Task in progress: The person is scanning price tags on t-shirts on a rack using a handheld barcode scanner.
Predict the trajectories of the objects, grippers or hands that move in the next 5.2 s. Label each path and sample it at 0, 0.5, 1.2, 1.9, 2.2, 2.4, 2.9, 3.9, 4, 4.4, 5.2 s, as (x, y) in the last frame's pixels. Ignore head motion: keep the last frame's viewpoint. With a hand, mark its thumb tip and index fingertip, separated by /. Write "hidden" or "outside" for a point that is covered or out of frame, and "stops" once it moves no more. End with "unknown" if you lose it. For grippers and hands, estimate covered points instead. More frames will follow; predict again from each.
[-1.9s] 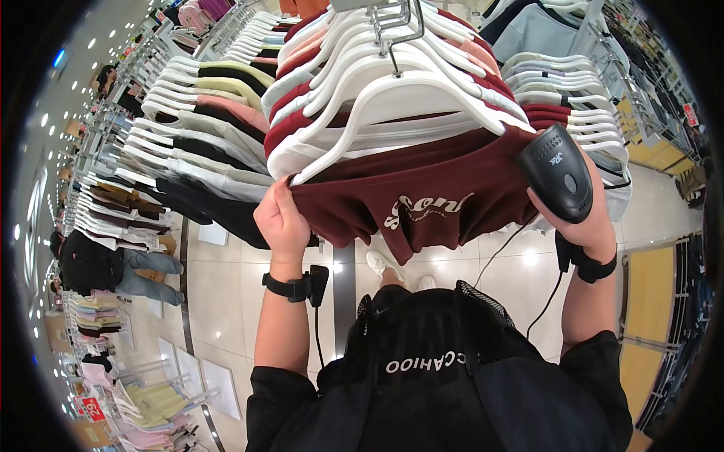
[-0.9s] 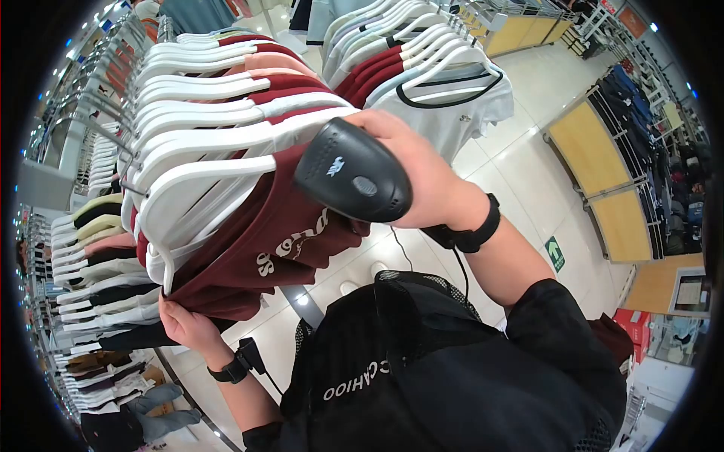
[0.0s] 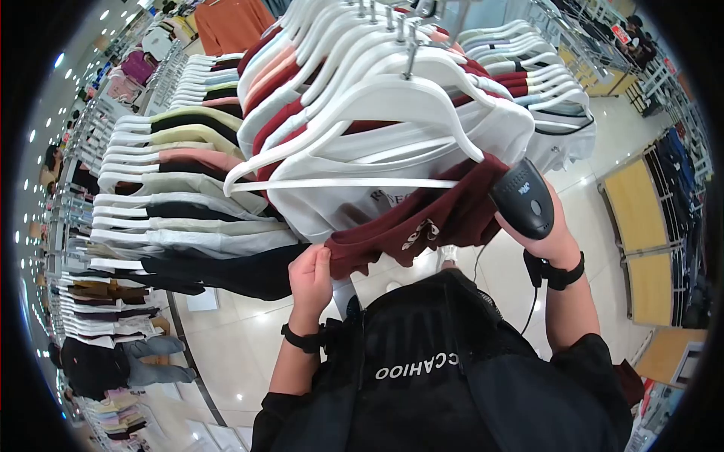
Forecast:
black handheld barcode scanner: (524, 200) (505, 220) (399, 280) (381, 277) (390, 268) (409, 245) (382, 236) (414, 197) (410, 196) (383, 225) (409, 231)
maroon t-shirt with cream lettering: (419, 224) (417, 233) (339, 253) (334, 314) (326, 306) (343, 307) (350, 288) (330, 247) (323, 246) (326, 259) (327, 265)
left hand: (325, 246)/(333, 244) (347, 253)/(356, 258) (390, 283)/(382, 256) (258, 281)/(294, 288) (205, 251)/(218, 245) (242, 274)/(239, 240) (383, 307)/(372, 269) (315, 287)/(318, 267) (347, 294)/(336, 270) (384, 310)/(350, 262) (357, 310)/(335, 268)
right hand: (500, 218)/(508, 169) (488, 240)/(490, 227) (402, 301)/(380, 269) (379, 303)/(365, 295) (407, 298)/(374, 286) (423, 276)/(385, 247) (389, 284)/(356, 235) (397, 245)/(387, 213) (385, 240)/(380, 213) (368, 265)/(366, 249) (400, 276)/(384, 225)

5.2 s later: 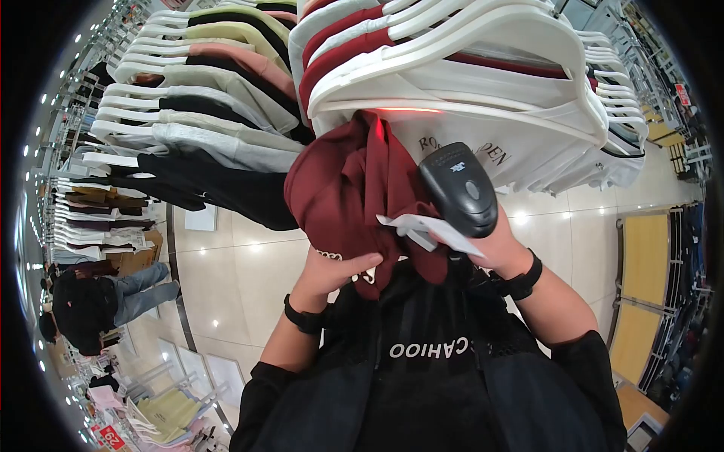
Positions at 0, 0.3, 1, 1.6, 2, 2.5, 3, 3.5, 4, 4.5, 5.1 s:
black handheld barcode scanner: (459, 189) (438, 211) (425, 209) (472, 220) (439, 243) (448, 243) (502, 241) (583, 229) (599, 220) (690, 195) hidden
maroon t-shirt with cream lettering: (356, 201) (359, 231) (376, 229) (375, 244) (344, 235) (341, 235) (363, 228) (444, 222) (585, 253) (650, 259) hidden
left hand: (376, 261)/(362, 208) (366, 286)/(359, 217) (397, 254)/(388, 218) (360, 228)/(355, 210) (359, 232)/(353, 217) (358, 236)/(350, 219) (367, 229)/(359, 215) (448, 265)/(416, 229) (586, 299)/(586, 246) (582, 357)/(610, 206) unknown
right hand: (437, 235)/(434, 174) (427, 262)/(412, 217) (416, 259)/(409, 236) (461, 270)/(454, 248) (441, 299)/(428, 271) (456, 297)/(436, 271) (526, 288)/(488, 271) (583, 297)/(561, 251) (580, 292)/(575, 192) (646, 256)/(673, 174) unknown

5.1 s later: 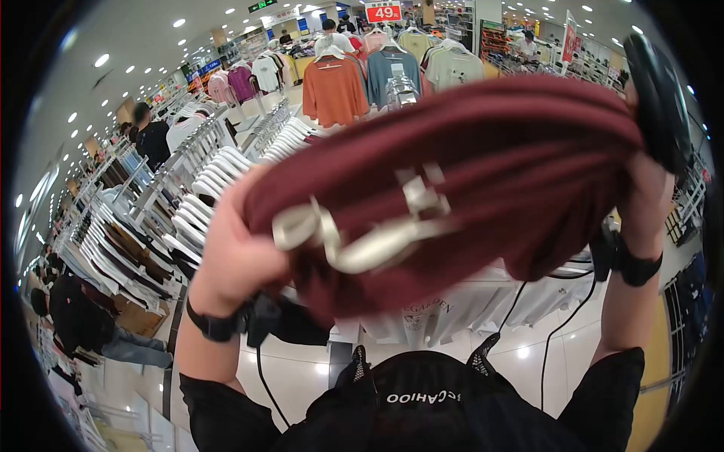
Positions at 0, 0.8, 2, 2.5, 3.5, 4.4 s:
black handheld barcode scanner: (658, 104) (455, 105) (539, 258) (531, 252) (553, 264) (509, 322)
maroon t-shirt with cream lettering: (441, 192) (391, 121) (386, 128) stops
white Rosegarden print t-shirt: (430, 314) (430, 314) (417, 314) (418, 315) (422, 325) (429, 350)
left hand: (306, 246)/(319, 176) (364, 151)/(361, 135) (344, 268)/(350, 255) (333, 266)/(341, 264) (339, 293)/(346, 291) (385, 346)/(383, 342)
right hand: (622, 138)/(623, 89) (447, 132)/(451, 113) (510, 277)/(518, 259) (510, 277)/(516, 258) (528, 292)/(532, 266) (501, 345)/(501, 329)

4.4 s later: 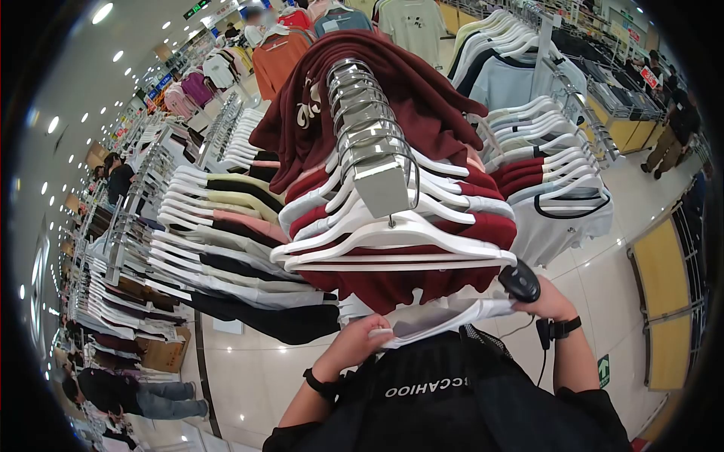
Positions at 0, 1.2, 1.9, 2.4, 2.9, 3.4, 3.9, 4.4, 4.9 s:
black handheld barcode scanner: (519, 280) hidden (401, 333) (455, 292) (449, 303) (454, 289) (406, 299) (406, 311) (394, 325)
white Rosegarden print t-shirt: (441, 320) (352, 342) (357, 331) (302, 295) (290, 290) (315, 312) (320, 299) (280, 307) (277, 312)
left hand: (390, 333)/(388, 328) (211, 328)/(227, 316) (401, 374)/(392, 315) (247, 302)/(263, 254) (223, 280)/(245, 240) (259, 305)/(298, 274) (358, 331)/(337, 280) (308, 301)/(295, 265) (297, 298)/(293, 265)
right hand: (514, 307)/(512, 289) (420, 369)/(372, 339) (393, 384)/(344, 314) (437, 340)/(412, 290) (434, 335)/(426, 297) (416, 324)/(403, 277) (381, 313)/(366, 279) (397, 355)/(385, 324) (391, 365)/(383, 335)

